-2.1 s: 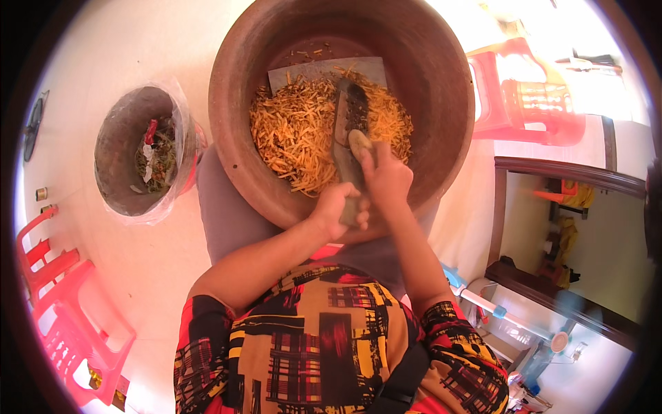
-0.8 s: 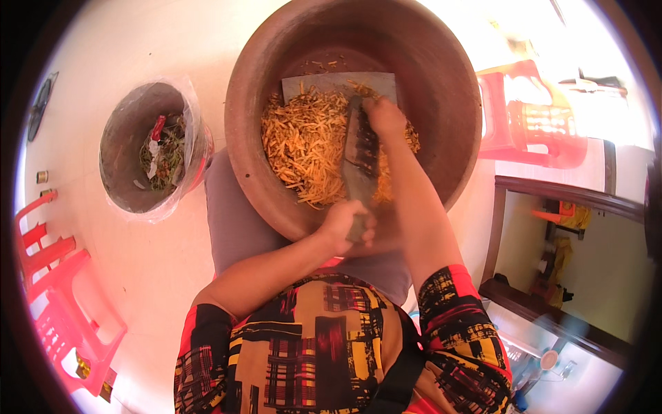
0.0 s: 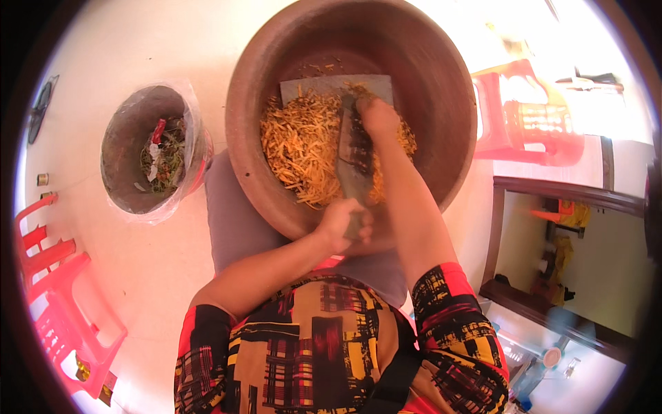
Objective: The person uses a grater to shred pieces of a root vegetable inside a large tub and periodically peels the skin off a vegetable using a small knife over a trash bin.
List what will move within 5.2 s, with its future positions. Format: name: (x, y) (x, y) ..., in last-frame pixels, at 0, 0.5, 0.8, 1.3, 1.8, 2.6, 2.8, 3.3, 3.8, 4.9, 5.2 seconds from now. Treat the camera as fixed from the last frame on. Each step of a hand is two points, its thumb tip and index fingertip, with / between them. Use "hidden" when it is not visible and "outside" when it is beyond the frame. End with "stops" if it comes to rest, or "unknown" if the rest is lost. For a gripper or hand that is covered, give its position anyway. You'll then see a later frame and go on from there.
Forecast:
wooden paddle grater with metal blade: (355, 158) (354, 163) (355, 163) (355, 161) (355, 164) (355, 162) (357, 161) (355, 165) (355, 162) (328, 108) (350, 117)
piece of root vegetable: (363, 105) (360, 126) (355, 105) (360, 107) (368, 163) (369, 151) (366, 118) (369, 159) (366, 125) (342, 162) (335, 173)
left hand: (358, 206)/(370, 203) (363, 212)/(368, 215) (363, 207)/(367, 206) (363, 210)/(367, 211) (365, 213)/(368, 215) (364, 214)/(370, 215) (361, 208)/(373, 206) (363, 214)/(374, 212) (362, 211)/(373, 208) (305, 144)/(344, 144) (320, 153)/(356, 156)
right hand: (360, 101)/(372, 108) (362, 126)/(374, 135) (360, 103)/(372, 109) (360, 102)/(373, 110) (374, 168)/(384, 176) (373, 151)/(384, 164) (371, 112)/(380, 121) (371, 158)/(385, 170) (372, 121)/(382, 130) (363, 129)/(359, 142) (340, 164)/(344, 173)

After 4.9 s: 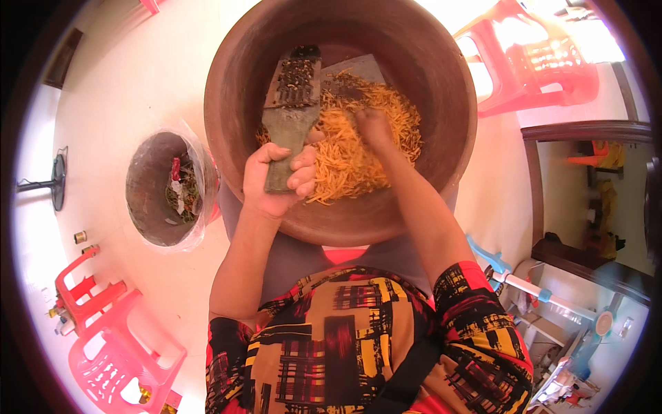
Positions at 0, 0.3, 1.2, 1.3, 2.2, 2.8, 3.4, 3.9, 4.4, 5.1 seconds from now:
wooden paddle grater with metal blade: (292, 108) (314, 109) (350, 146) (350, 146) (345, 141) (352, 148) stops
piece of root vegetable: (342, 152) (338, 164) (360, 135) (362, 141) (352, 116) (349, 98) (344, 95) (365, 142) (357, 91) (359, 124)
left hand: (280, 148)/(319, 136) (295, 153)/(334, 144) (365, 191)/(377, 192) (367, 194)/(378, 195) (366, 187)/(374, 186) (369, 191)/(380, 189) (367, 190)/(376, 188) (371, 193)/(376, 194) stops
right hand: (358, 113)/(360, 126) (340, 154)/(348, 162) (366, 134)/(377, 136) (364, 137)/(377, 144) (358, 111)/(368, 115) (355, 91)/(360, 95) (350, 91)/(356, 94) (370, 135)/(380, 141) (359, 86)/(367, 91) (363, 116)/(374, 123)

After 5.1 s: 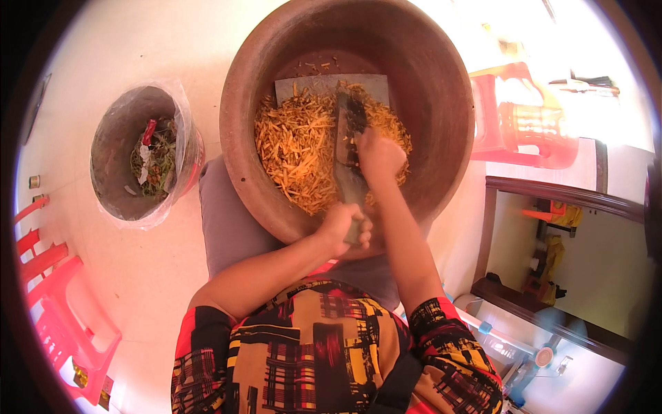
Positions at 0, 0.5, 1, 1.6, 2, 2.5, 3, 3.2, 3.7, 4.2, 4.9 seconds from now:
piece of root vegetable: (359, 140) hidden hidden (358, 135) (359, 123) (359, 138) (360, 156) (359, 141) (369, 145) (361, 137) (361, 136)
left hand: (359, 213)/(367, 214) (356, 210)/(365, 209) (357, 198)/(366, 199) (356, 208)/(366, 207) (357, 210)/(368, 207) (360, 215)/(367, 212) (358, 210)/(363, 211) (359, 207)/(365, 208) (358, 211)/(370, 206) (360, 211)/(371, 206) (362, 211)/(369, 212)
right hand: (365, 133)/(373, 143) (363, 115)/(365, 121) (359, 101)/(361, 104) (365, 128)/(372, 134) (367, 116)/(370, 122) (362, 101)/(365, 104) (362, 148)/(369, 153) (369, 130)/(375, 136) (370, 133)/(379, 138) (363, 120)/(369, 134) (366, 103)/(368, 104)

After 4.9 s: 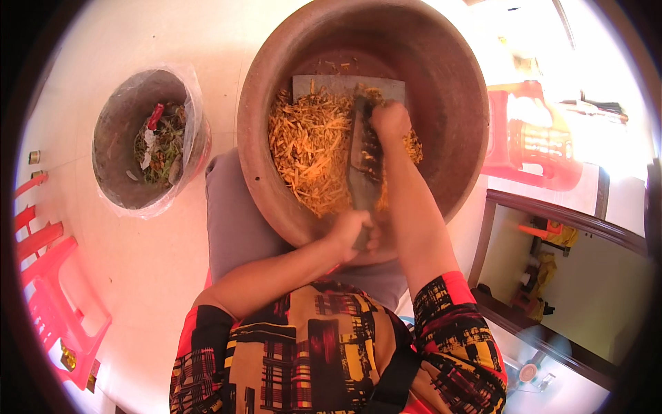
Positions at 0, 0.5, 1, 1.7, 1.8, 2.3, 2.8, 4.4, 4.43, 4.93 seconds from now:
piece of root vegetable: (375, 142) (374, 142) (372, 133) (371, 155) (370, 159) hidden hidden hidden hidden hidden
right hand: (383, 109)/(384, 110) (379, 128)/(384, 132) (379, 118)/(383, 120) (376, 137)/(380, 144) (376, 140)/(381, 148) (375, 100)/(382, 106) (376, 132)/(382, 145) (385, 115)/(387, 125) (384, 114)/(387, 123) (380, 129)/(383, 145)

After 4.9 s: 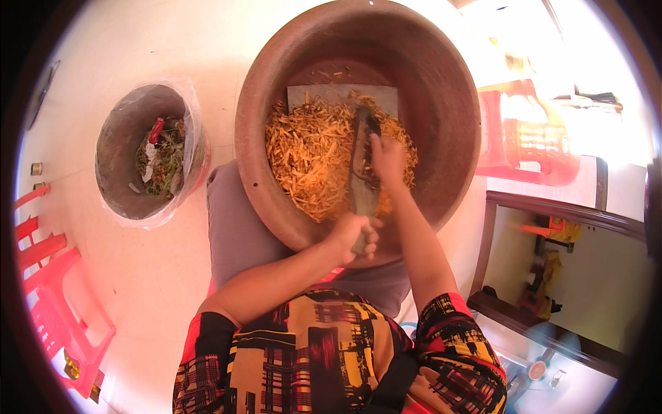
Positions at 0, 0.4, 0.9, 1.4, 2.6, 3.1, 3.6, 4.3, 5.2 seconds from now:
wooden paddle grater with metal blade: (363, 174) (363, 173) (364, 174) (363, 174) (364, 125) (382, 144) (359, 159) (377, 173) (388, 179)
left hand: (369, 226)/(378, 224) (368, 226)/(377, 223) (368, 227)/(376, 224) (363, 219)/(373, 217) (319, 181)/(315, 164) (352, 195)/(363, 187) (339, 200)/(345, 194) (346, 232)/(351, 219) (355, 238)/(356, 238)
right hand: (375, 134)/(378, 149) (376, 121)/(380, 131) (379, 122)/(381, 131) (383, 186)/(386, 185) (386, 181)/(388, 184) (386, 181)/(389, 182) (386, 180)/(389, 181) (415, 151)/(419, 149) (422, 149)/(424, 156)

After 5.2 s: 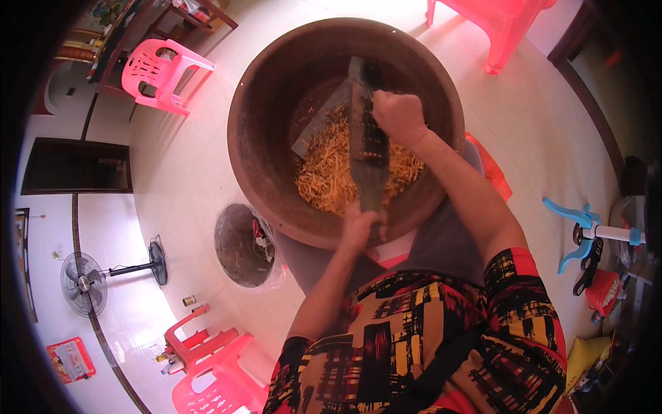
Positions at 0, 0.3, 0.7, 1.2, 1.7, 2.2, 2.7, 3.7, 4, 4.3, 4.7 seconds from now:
wooden paddle grater with metal blade: (368, 151) (368, 150) (371, 151) (364, 150) (360, 159) (359, 160) (355, 157) (352, 155) (352, 156) (348, 158) (354, 155)
red plastic bag: (491, 171) (491, 171) (491, 171) (491, 171) (491, 171) (491, 171) (491, 171) (481, 159) (471, 165) (473, 162) (478, 154)
left hand: (379, 214)/(382, 213) (378, 214)/(382, 212) (377, 215)/(385, 201) (371, 210)/(380, 195) (367, 195)/(380, 185) (359, 199)/(354, 186) (353, 196)/(343, 185) (347, 196)/(348, 194) (348, 196)/(349, 193) (347, 199)/(349, 196) (356, 198)/(357, 194)
right hand: (378, 104)/(383, 107) (376, 101)/(382, 103) (384, 105)/(390, 105) (408, 137)/(408, 134) (402, 149)/(402, 145) (444, 125)/(443, 120) (473, 183)/(470, 184) (464, 156)/(464, 159) (459, 179)/(461, 178) (464, 170)/(467, 170) (466, 171)/(468, 174)

